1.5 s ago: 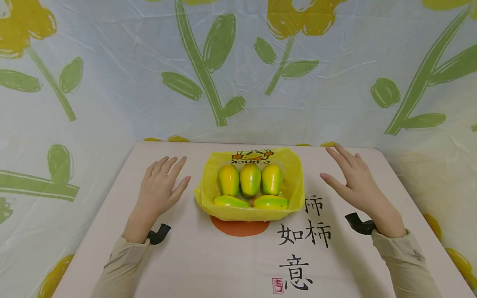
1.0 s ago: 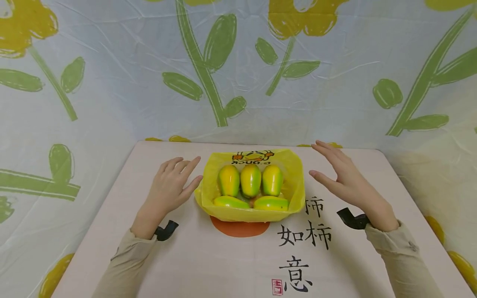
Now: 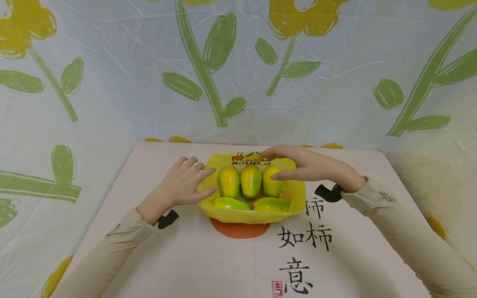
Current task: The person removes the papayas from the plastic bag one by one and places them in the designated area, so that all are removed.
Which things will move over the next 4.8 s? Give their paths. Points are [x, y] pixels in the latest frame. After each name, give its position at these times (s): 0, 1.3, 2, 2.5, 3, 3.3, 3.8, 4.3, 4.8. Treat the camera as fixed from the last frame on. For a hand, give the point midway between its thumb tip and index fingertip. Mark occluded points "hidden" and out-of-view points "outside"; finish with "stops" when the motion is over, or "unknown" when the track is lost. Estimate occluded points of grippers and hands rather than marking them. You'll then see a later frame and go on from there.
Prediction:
yellow-green papaya: [271, 205] [269, 212] [266, 207] [264, 203] [266, 195] [269, 192] [275, 187] [299, 178] [328, 162]
right hand: [267, 167] [264, 217] [261, 213] [256, 204] [257, 192] [262, 185] [275, 175] [305, 162] [341, 147]

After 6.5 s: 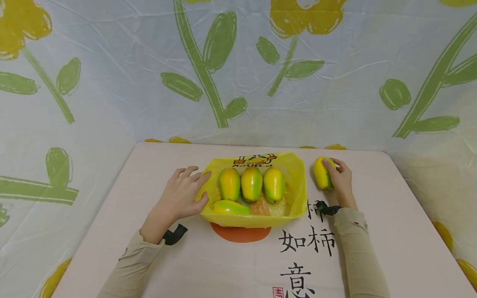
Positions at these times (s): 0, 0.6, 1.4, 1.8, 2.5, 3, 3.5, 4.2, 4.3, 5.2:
right hand: [330, 159] [331, 159] [335, 158] [340, 154] [337, 146] [324, 140] [297, 140] [255, 152] [249, 156] [224, 194]

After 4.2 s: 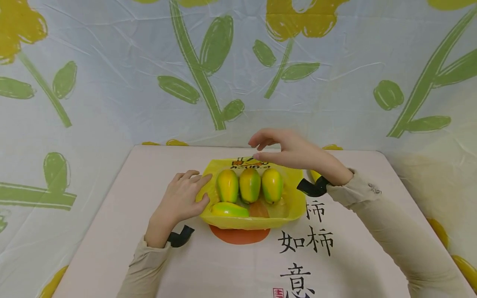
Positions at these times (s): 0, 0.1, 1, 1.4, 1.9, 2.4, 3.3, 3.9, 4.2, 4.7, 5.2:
yellow-green papaya: [230, 210] [230, 210] [230, 210] [230, 210] [228, 211] [228, 212] [227, 211] [227, 208] [227, 204] [232, 196] [239, 189]
right hand: [254, 153] [247, 158] [223, 196] [221, 206] [222, 214] [226, 214] [228, 213] [226, 209] [227, 204] [231, 195] [239, 186]

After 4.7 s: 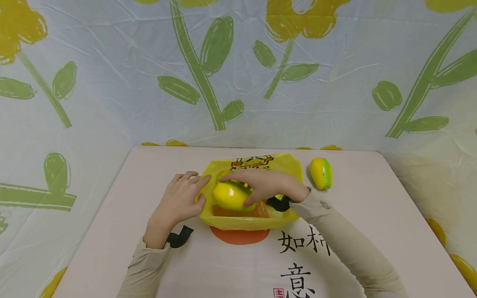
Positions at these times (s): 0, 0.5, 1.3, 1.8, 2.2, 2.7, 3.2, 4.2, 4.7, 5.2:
yellow-green papaya: [233, 196] [239, 189] [260, 182] [283, 178] [302, 168] [328, 157] [344, 154] [348, 166] [343, 171] [342, 173]
right hand: [231, 195] [240, 186] [264, 180] [287, 175] [309, 167] [336, 154] [352, 150] [355, 162] [351, 168] [347, 169]

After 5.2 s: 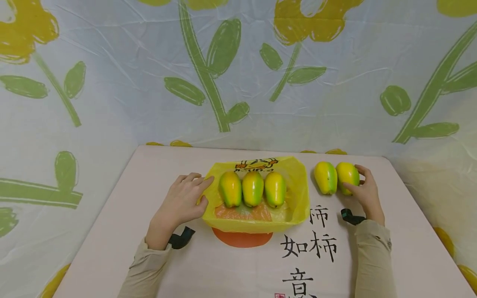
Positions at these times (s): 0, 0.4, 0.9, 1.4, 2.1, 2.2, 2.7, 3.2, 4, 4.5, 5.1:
right hand: [353, 174] [353, 174] [353, 174] [352, 175] [353, 173] [354, 172] [358, 167] [359, 160] [349, 155] [327, 155] [289, 160]

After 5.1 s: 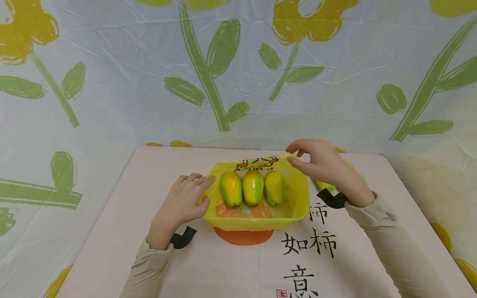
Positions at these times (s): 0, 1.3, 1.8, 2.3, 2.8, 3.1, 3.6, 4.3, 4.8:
yellow-green papaya: [275, 188] [275, 189] [275, 191] [274, 192] [274, 191] [273, 189] [274, 185] [280, 181] [293, 178]
right hand: [290, 158] [270, 180] [270, 185] [271, 192] [272, 192] [272, 188] [272, 183] [281, 180] [299, 178]

